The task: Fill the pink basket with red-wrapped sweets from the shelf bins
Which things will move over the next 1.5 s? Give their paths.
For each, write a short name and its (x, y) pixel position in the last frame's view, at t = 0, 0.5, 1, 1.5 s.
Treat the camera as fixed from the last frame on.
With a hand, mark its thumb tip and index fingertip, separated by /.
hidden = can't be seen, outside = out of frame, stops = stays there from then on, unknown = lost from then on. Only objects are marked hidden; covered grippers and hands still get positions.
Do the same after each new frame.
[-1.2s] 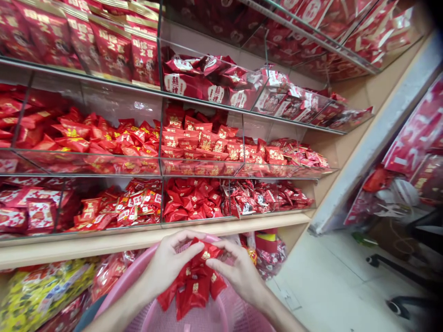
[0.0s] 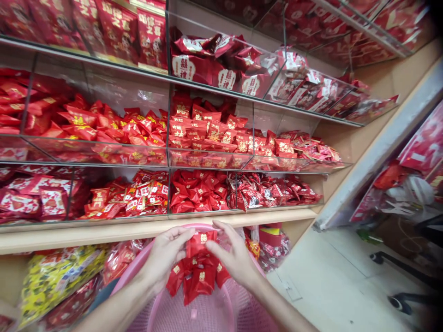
pink plastic basket: (191, 295) (191, 295) (184, 283) (189, 306)
red-wrapped sweet with gold emblem: (201, 242) (184, 250) hidden hidden
left hand: (196, 230)/(197, 234) (133, 233)/(135, 229) (132, 268)/(135, 257) (138, 281)/(156, 251)
right hand: (208, 243)/(210, 224) (186, 264)/(183, 246) (182, 270)/(179, 246) (265, 282)/(260, 255)

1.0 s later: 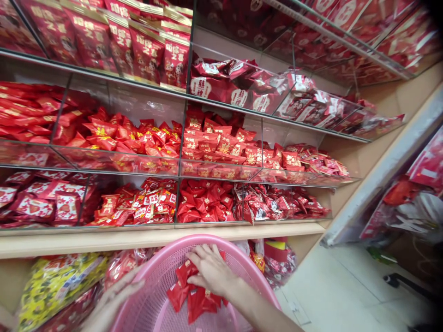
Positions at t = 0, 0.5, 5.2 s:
pink plastic basket: (195, 300) (198, 325) hidden
left hand: (139, 280)/(142, 268) (146, 295)/(163, 262) unknown
right hand: (188, 284)/(185, 258) (275, 303)/(269, 272) (222, 258)/(218, 253)

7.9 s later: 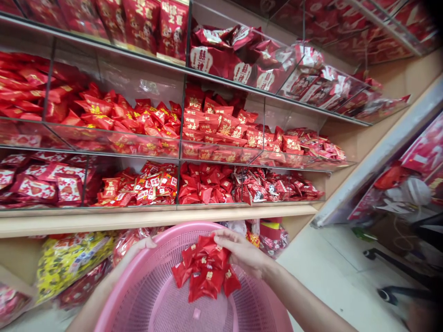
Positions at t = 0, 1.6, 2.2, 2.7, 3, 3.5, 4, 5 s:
pink plastic basket: (194, 291) (194, 276) (192, 279) (194, 284) stops
red-wrapped sweet with gold emblem: hidden (217, 195) (216, 189) (219, 244) (216, 248) (211, 258) (212, 244) (229, 240)
right hand: (216, 238)/(213, 238) (210, 196)/(213, 200) (223, 185)/(225, 190) (231, 233)/(232, 240) (225, 238)/(226, 245) (226, 248)/(224, 254) (222, 236)/(222, 233) (229, 233)/(235, 229)

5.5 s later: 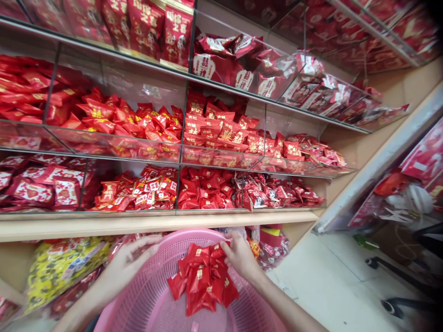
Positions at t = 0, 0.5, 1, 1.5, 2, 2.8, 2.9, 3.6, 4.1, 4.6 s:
pink plastic basket: (192, 297) (193, 300) (192, 297) (193, 291) (191, 292) (203, 296) stops
red-wrapped sweet with gold emblem: hidden hidden hidden hidden (216, 198) (202, 238) (204, 241) (215, 241) (216, 229) (221, 238)
left hand: (161, 247)/(167, 238) (154, 243)/(162, 237) (149, 241)/(158, 236) (158, 244)/(172, 236) (156, 247)/(170, 235) (194, 226)/(192, 235) (196, 228)/(193, 236) (204, 231)/(202, 239) (214, 233)/(211, 239) (216, 247)/(212, 256)
right hand: (222, 241)/(224, 240) (207, 263)/(208, 249) (204, 261)/(200, 249) (219, 218)/(216, 214) (219, 199)/(217, 205) (220, 237)/(219, 248) (221, 236)/(218, 243) (232, 229)/(227, 239) (232, 220)/(226, 226) (235, 233)/(230, 239)

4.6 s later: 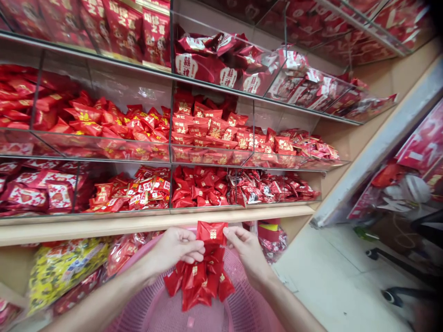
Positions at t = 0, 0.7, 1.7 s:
red-wrapped sweet with gold emblem: (212, 233) (212, 243) (228, 281)
left hand: (207, 243)/(203, 251) (208, 252)/(203, 260) (161, 230)/(165, 232)
right hand: (225, 228)/(222, 235) (229, 240)/(224, 249) (235, 286)/(233, 280)

